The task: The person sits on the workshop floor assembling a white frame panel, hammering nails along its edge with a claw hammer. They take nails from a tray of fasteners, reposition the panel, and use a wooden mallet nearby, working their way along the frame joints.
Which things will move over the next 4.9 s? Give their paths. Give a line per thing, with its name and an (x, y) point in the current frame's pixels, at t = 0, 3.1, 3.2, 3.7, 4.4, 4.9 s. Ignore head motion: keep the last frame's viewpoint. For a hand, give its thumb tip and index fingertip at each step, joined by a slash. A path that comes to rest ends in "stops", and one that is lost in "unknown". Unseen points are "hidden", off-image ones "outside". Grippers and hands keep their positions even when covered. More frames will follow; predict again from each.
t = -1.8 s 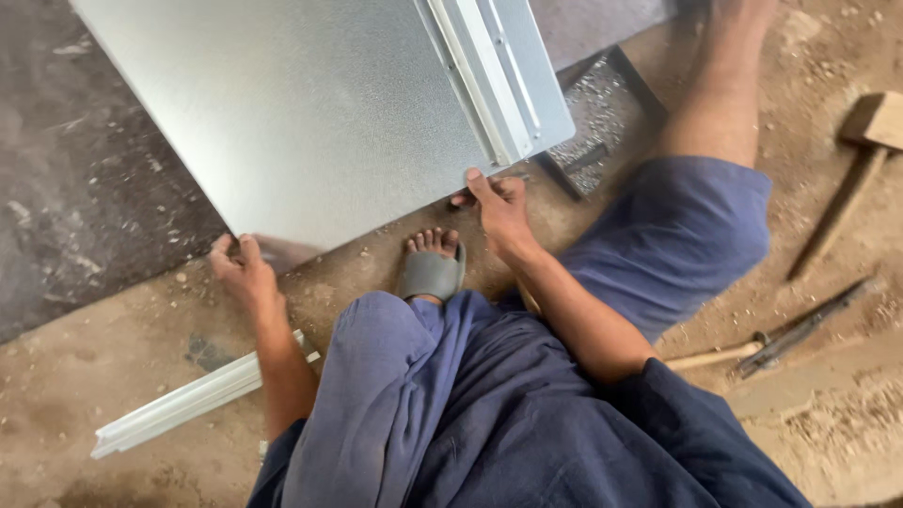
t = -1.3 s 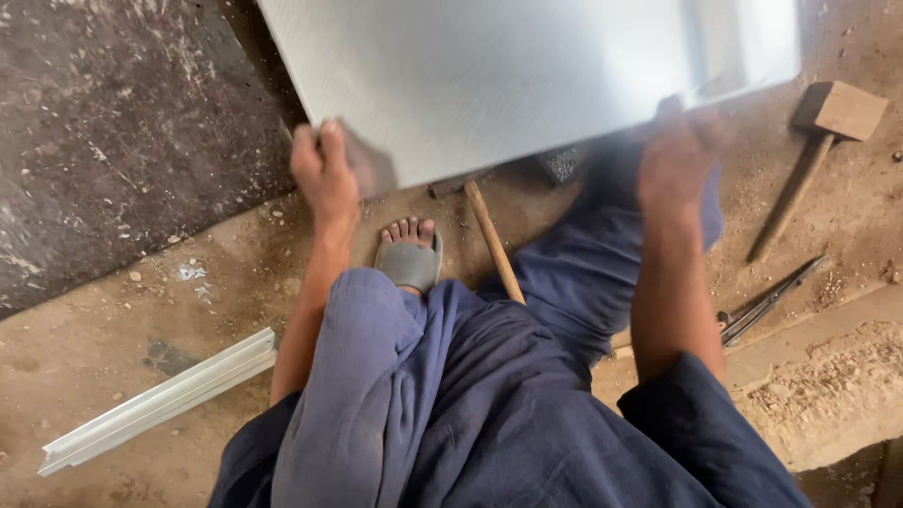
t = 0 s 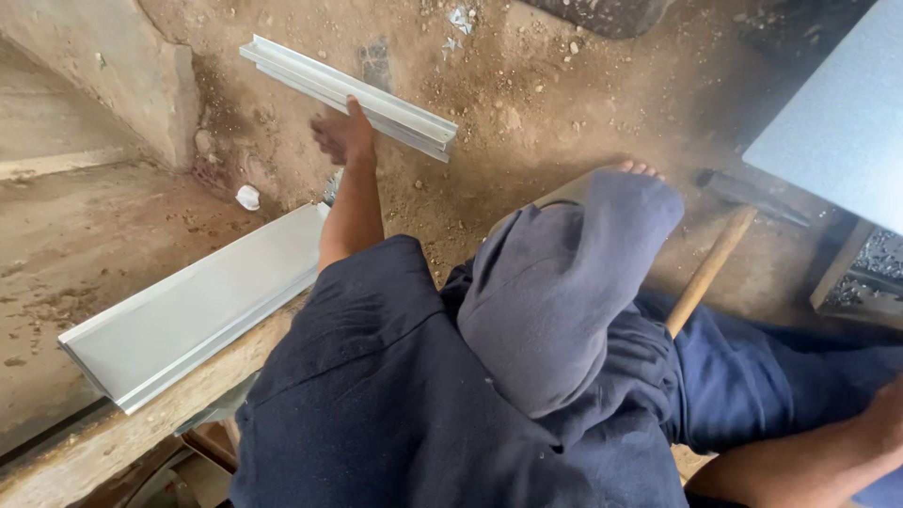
large galvanized sheet metal panel: (854, 127) outside outside outside outside outside
narrow folded metal channel strip: (353, 99) outside outside outside outside outside
left hand: (360, 93)/(319, 108) outside outside outside outside (817, 218)/(855, 183)
right hand: (896, 346)/(887, 340) (843, 202)/(892, 174) (850, 199)/(898, 168) (865, 190)/outside (860, 193)/outside (851, 208)/(890, 179)

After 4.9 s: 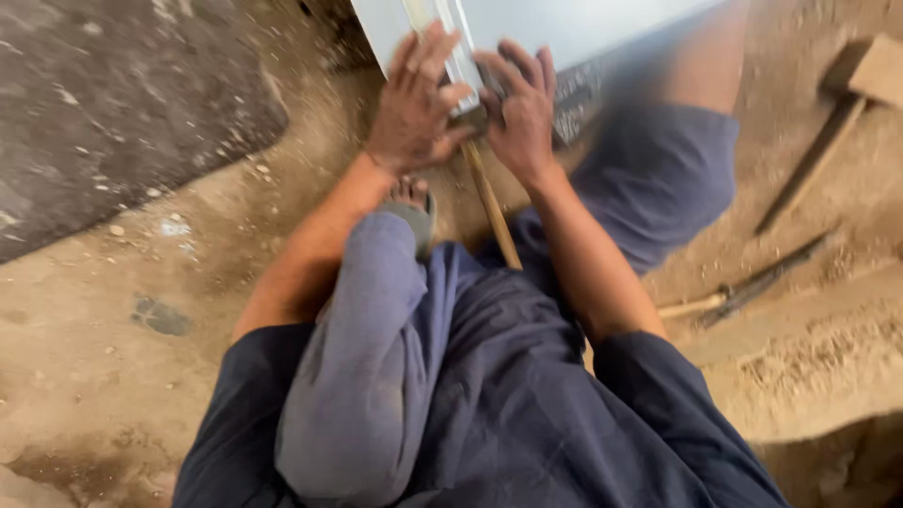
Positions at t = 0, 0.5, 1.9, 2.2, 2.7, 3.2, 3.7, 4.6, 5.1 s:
large galvanized sheet metal panel: (543, 28) (482, 73) (463, 75) (467, 77) (470, 74) (467, 79) (522, 53) (570, 26) (577, 25)
narrow folded metal channel strip: (440, 25) (460, 72) (457, 74) (460, 75) (462, 72) (457, 75) (452, 64) stops
steel hammer with wooden handle: (487, 195) (487, 195) (487, 195) (487, 195) (487, 195) (487, 195) (523, 201) (544, 156) (536, 157)
left hand: (474, 114)/(461, 81) (447, 108)/(457, 92) (455, 112)/(458, 89) (461, 110)/(459, 85) (463, 114)/(464, 88) (456, 110)/(457, 93) (458, 116)/(448, 91) (446, 104)/(450, 89) (452, 103)/(453, 86)
right hand: (484, 90)/(475, 61) (573, 107)/(574, 93) (487, 101)/(488, 93) (488, 95)/(485, 90) (508, 93)/(504, 84) (515, 88)/(511, 87) (513, 220)/(509, 212) (545, 186)/(544, 197) (535, 190)/(541, 200)

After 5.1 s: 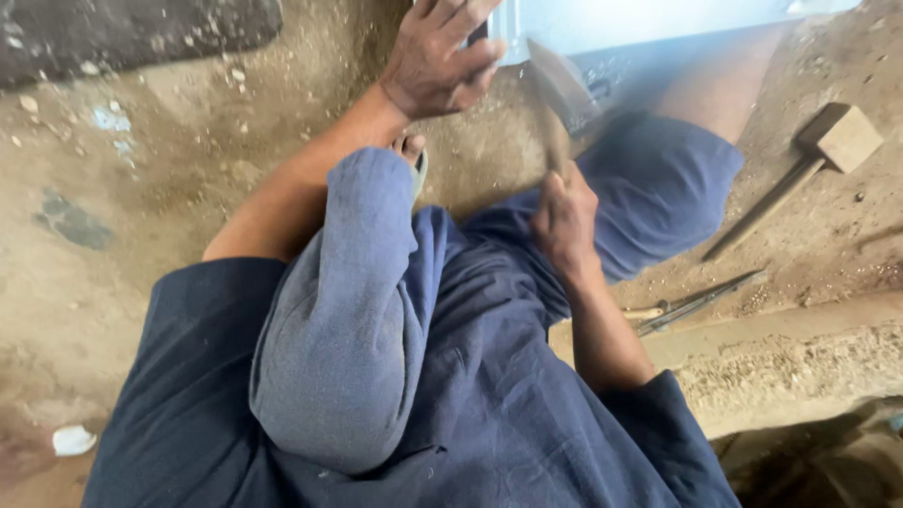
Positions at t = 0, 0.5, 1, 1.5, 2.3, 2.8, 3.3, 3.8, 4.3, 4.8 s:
large galvanized sheet metal panel: (635, 20) (649, 17) (653, 15) (648, 4) (627, 26) outside outside outside outside outside
narrow folded metal channel strip: (501, 23) (502, 18) (497, 21) (496, 9) (499, 24) outside outside outside outside outside
steel hammer with wooden handle: (559, 145) (658, 181) (603, 195) (566, 135) (549, 143) (510, 188) stops
right hand: (553, 180)/(550, 190) (596, 198)/(570, 209) (565, 191)/(555, 198) (570, 170)/(559, 198) (549, 176)/(541, 189) (509, 176)/(524, 186) (567, 68)/(568, 67) (599, 59)/(594, 66) (492, 103)/(493, 97) (480, 129)/(482, 129)

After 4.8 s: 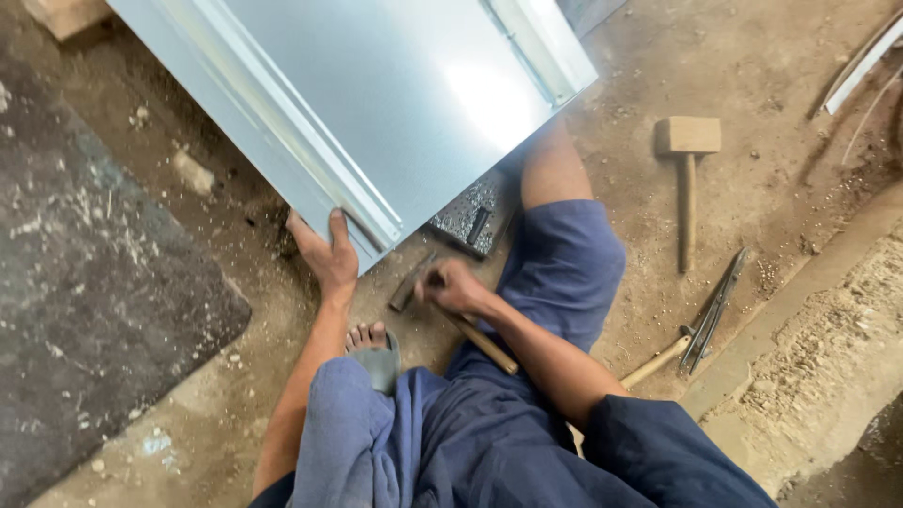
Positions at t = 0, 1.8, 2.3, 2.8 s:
large galvanized sheet metal panel: (360, 85) (379, 237) (388, 233) (415, 215)
narrow folded metal channel strip: (275, 102) (384, 236) (383, 234) (383, 228)
left hand: (336, 211)/(295, 197) (344, 221)/(335, 233) (347, 221)/(324, 220) (353, 219)/(323, 211)
right hand: (421, 292)/(422, 291) (398, 254)/(393, 251) (428, 233)/(426, 226) (433, 288)/(447, 267)

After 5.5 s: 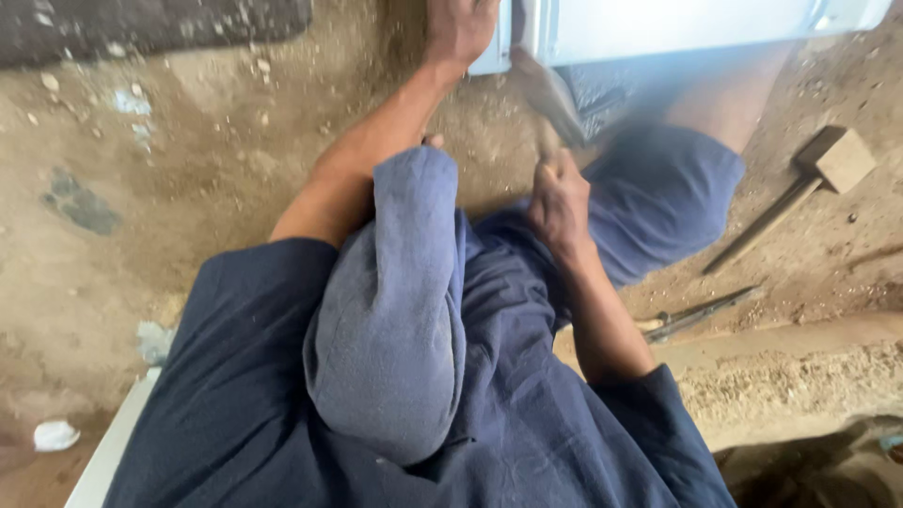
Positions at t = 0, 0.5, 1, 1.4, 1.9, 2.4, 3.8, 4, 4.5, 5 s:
large galvanized sheet metal panel: hidden hidden outside outside outside outside outside outside outside (608, 5)
steel hammer with wooden handle: (550, 138) (567, 114) (544, 173) (509, 171) (509, 171) (509, 171) (509, 171) (509, 171) (509, 171) (501, 169)
right hand: (536, 166)/(541, 183) (572, 165)/(567, 184) (555, 202)/(550, 240) (559, 115)/(571, 109) (572, 82)/(577, 80) (601, 63)/(601, 70) (519, 104)/(524, 95) (516, 97)/(519, 88) outside (482, 187)/(506, 192)

